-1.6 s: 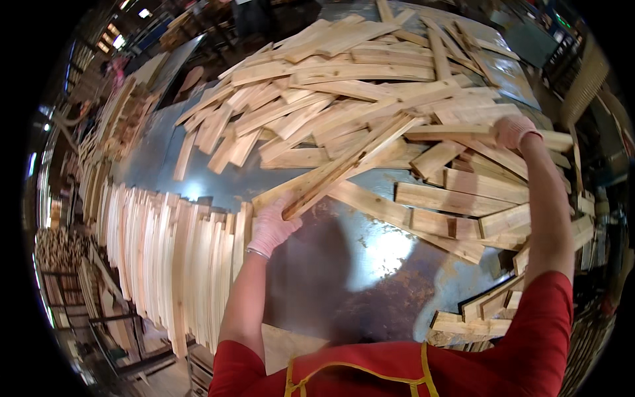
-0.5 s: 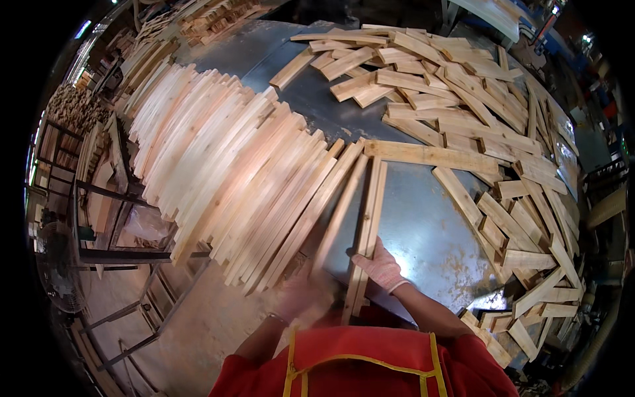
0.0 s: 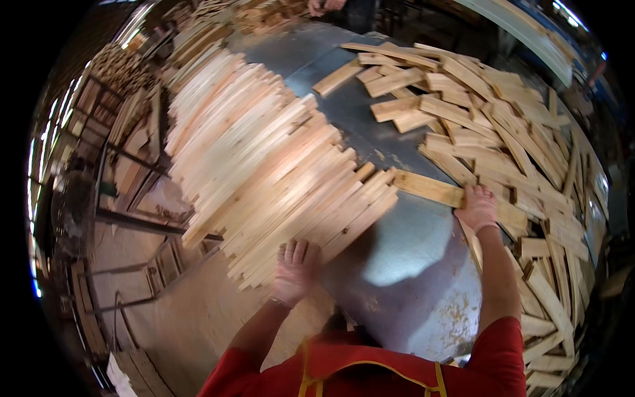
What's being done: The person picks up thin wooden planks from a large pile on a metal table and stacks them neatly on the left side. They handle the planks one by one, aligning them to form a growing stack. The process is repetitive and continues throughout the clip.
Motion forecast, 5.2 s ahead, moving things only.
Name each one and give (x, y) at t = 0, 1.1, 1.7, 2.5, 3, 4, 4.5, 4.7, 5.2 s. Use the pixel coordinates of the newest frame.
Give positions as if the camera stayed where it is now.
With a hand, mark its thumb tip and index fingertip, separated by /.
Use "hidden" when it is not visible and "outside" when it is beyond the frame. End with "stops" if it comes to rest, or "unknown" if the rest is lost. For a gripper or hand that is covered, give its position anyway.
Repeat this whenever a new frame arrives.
yellowish wooden plank: (458, 198) (345, 261) (333, 230) (335, 247) hidden hidden hidden hidden hidden
pale wooden plank: hidden hidden hidden (430, 261) (430, 261) (437, 287) (420, 318) (420, 318) (426, 304)
pale wooden plank: hidden hidden hidden hidden hidden (482, 252) (463, 232) (458, 233) (356, 258)
pale wooden plank: hidden hidden hidden hidden hidden (489, 359) (490, 345) (494, 340) (492, 344)
left hand: (314, 267)/(315, 245) (267, 285)/(276, 287) (258, 284)/(255, 261) (320, 249)/(305, 209) (335, 265)/(346, 245) (322, 267)/(331, 241) (403, 245)/(416, 214) (402, 250)/(407, 214) (307, 292)/(316, 271)
right hand: (457, 208)/(466, 187) (346, 277)/(357, 264) (319, 233)/(345, 202) (343, 275)/(348, 239) (465, 232)/(474, 215) (431, 287)/(441, 271) (472, 330)/(494, 310) (474, 328)/(490, 307) (423, 320)/(435, 302)

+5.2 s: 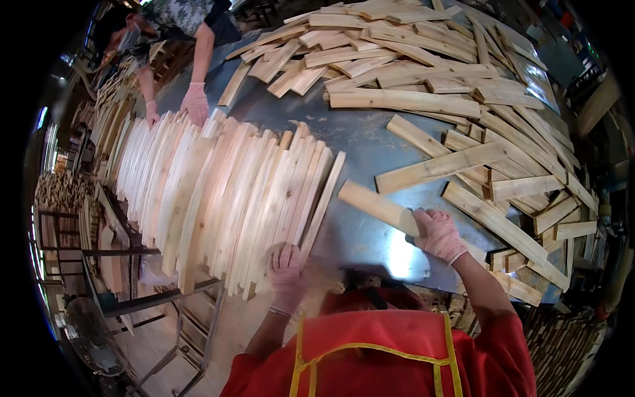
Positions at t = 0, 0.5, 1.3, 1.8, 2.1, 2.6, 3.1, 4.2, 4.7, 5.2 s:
pale wooden plank: (409, 220) (323, 208) (318, 212) hidden hidden hidden hidden hidden hidden hidden
knotty wooden plank: (442, 167) (442, 167) (446, 169) (349, 219) hidden hidden hidden hidden hidden hidden
pale wooden plank: (496, 223) (496, 223) (476, 209) (375, 213) hidden hidden hidden hidden hidden hidden
wide bundle of wooden planks: hidden hidden hidden hidden (306, 230) (350, 216) (348, 204) (327, 206) (316, 211) (277, 173)
left hand: (300, 270)/(295, 246) (316, 264)/(304, 237) (400, 208)/(391, 186) (347, 281)/(331, 262) (249, 287)/(240, 284) (293, 296)/(299, 290) (322, 205)/(297, 203) (278, 231)/(277, 224) (283, 220)/(270, 219) (232, 192)/(220, 193)
right hand: (416, 236)/(416, 214) (317, 245)/(317, 230) (501, 245)/(502, 218) (369, 226)/(377, 225) (328, 230)/(333, 225) (370, 196)/(383, 181) (369, 188)/(373, 182) (368, 244)/(368, 223) (335, 225)/(358, 215) (298, 206)/(306, 191)

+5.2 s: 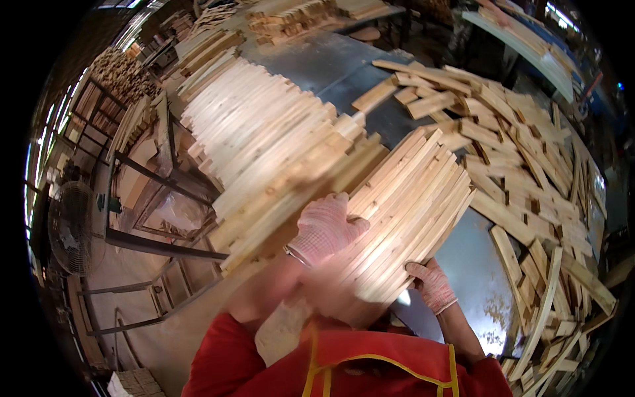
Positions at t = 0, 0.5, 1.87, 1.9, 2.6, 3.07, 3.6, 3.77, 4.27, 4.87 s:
wide bundle of wooden planks: (397, 218) (256, 130) (307, 192) (307, 192) hidden hidden hidden hidden hidden hidden
tan wooden plank: hidden hidden (364, 240) (360, 238) (366, 223) hidden hidden hidden hidden hidden
broad wooden plank: hidden hidden hidden hidden (547, 319) (513, 296) (474, 265) (462, 261) (432, 291) (482, 228)
pair of wooden planks: hidden hidden hidden hidden (492, 344) (454, 284) (434, 243) (397, 244) (403, 260) (410, 279)
left hand: (362, 220)/(339, 208) (222, 105)/(220, 107) (260, 211)/(257, 198) (256, 208)/(254, 196) (363, 277)/(379, 252) (438, 300)/(444, 283) (402, 298)/(398, 281) (372, 268)/(379, 248) (365, 262)/(372, 244) (416, 285)/(402, 270)
right hand: (409, 264)/(413, 249) (250, 141)/(267, 149) (369, 255)/(372, 244) (362, 249)/(366, 235) (497, 339)/(516, 343) (453, 290)/(455, 281) (448, 283)/(445, 265) (473, 263)/(467, 257) (446, 291)/(435, 284) (498, 221)/(493, 223)

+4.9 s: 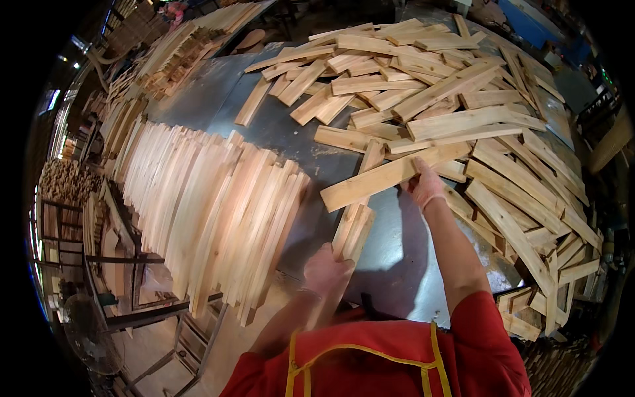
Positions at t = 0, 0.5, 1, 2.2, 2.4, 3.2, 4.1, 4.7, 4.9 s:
broad wooden plank: (397, 176) (347, 253) (302, 236) hidden hidden hidden hidden hidden hidden
pair of wooden planks: (342, 258) (312, 249) (294, 232) hidden hidden hidden hidden hidden hidden
long wooden plank: hidden hidden (430, 200) (430, 200) (407, 193) (312, 241) (312, 229) hidden hidden
tan wooden plank: hidden hidden hidden (474, 220) (389, 225) (326, 240) (325, 233) hidden hidden
pale wooden plank: hidden hidden (467, 294) (467, 294) (467, 294) (467, 294) (409, 242) (340, 239) (354, 242)
yellowish wooden plank: hidden hidden (443, 266) (443, 266) (443, 266) (443, 266) (443, 266) (443, 244) (411, 244)
left hand: (348, 262)/(332, 252) (312, 251)/(299, 248) (296, 278)/(284, 253) (325, 276)/(316, 243) (359, 274)/(349, 247) (309, 280)/(301, 259) (319, 288)/(312, 264) (329, 280)/(320, 260) (349, 279)/(339, 259)
right hand: (414, 159)/(410, 164) (342, 255)/(350, 247) (336, 227)/(342, 212) (456, 246)/(479, 235) (387, 265)/(404, 246) (317, 272)/(326, 265) (395, 223)/(407, 211) (433, 254)/(443, 226) (398, 234)/(408, 222)

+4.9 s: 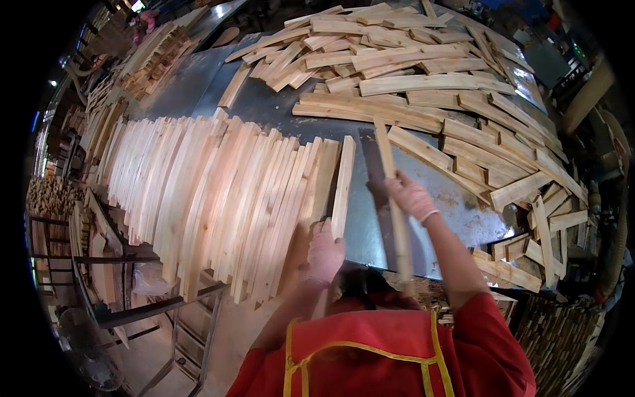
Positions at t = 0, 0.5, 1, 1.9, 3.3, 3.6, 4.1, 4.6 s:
pale wooden plank: (339, 203) (308, 202) hidden hidden hidden hidden hidden hidden
yellowish wooden plank: (395, 198) (337, 214) (314, 209) hidden hidden hidden hidden hidden
pale wooden plank: (442, 163) (442, 163) (432, 166) (316, 214) hidden hidden hidden hidden
pair of long wooden planks: (367, 110) (367, 110) (367, 110) (362, 154) (327, 217) (327, 217) hidden hidden
pale wooden plank: hidden hidden hidden hidden (424, 215) (366, 222) (339, 226) hidden
yellowish wooden plank: (506, 272) (506, 272) hidden hidden (501, 273) (495, 262) (389, 193) (340, 212)
left hand: (338, 241)/(326, 222) (308, 271)/(303, 247) (343, 250)/(329, 219) (313, 253)/(300, 227) (395, 253)/(387, 217) (351, 268)/(343, 239) (388, 260)/(371, 228) (338, 254)/(329, 229)
right hand: (381, 189)/(389, 180) (325, 222)/(345, 208) (410, 166)/(414, 150) (403, 205)/(401, 186) (471, 275)/(476, 254) (462, 256)/(467, 231) (397, 137)/(408, 110) (462, 158)/(465, 137)

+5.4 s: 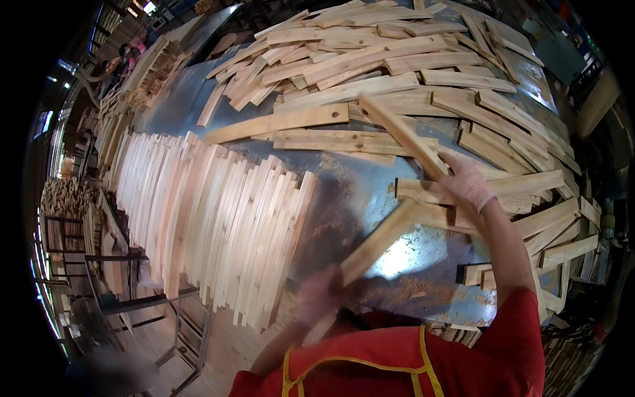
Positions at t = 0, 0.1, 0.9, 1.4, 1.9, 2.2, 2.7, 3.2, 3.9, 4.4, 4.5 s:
tan wooden plank: (375, 246) (354, 247) (298, 230) hidden hidden hidden hidden hidden hidden hidden hidden
long wooden plank: (422, 154) (427, 195) (307, 229) (307, 229) hidden hidden hidden hidden hidden hidden hidden
tan wooden plank: hidden hidden (348, 142) (329, 142) (402, 243) (324, 250) (336, 250) hidden hidden hidden hidden
knotty wooden plank: hidden hidden hidden (307, 136) (385, 233) (394, 241) (378, 253) hidden hidden hidden hidden
wide bundle of wooden planks: hidden hidden hidden hidden hidden (283, 257) (309, 255) (324, 249) (242, 213) (212, 230) (205, 220)
left hand: (344, 296)/(334, 265) (337, 296)/(327, 274) (302, 280)/(291, 257) (294, 280)/(289, 263) (293, 285)/(277, 262) (246, 304)/(224, 295) (271, 319)/(277, 315) (305, 252)/(282, 247) (193, 215)/(170, 193) (188, 246)/(182, 227) (205, 252)/(195, 232)
right hand: (433, 182)/(439, 155) (431, 202)/(437, 179) (350, 201)/(351, 177) (384, 156)/(376, 127) (394, 271)/(418, 242) (310, 272)/(331, 258) (376, 268)/(388, 241) (338, 250)/(352, 234) (281, 219)/(287, 188) (239, 250)/(242, 239) (235, 252)/(236, 243)

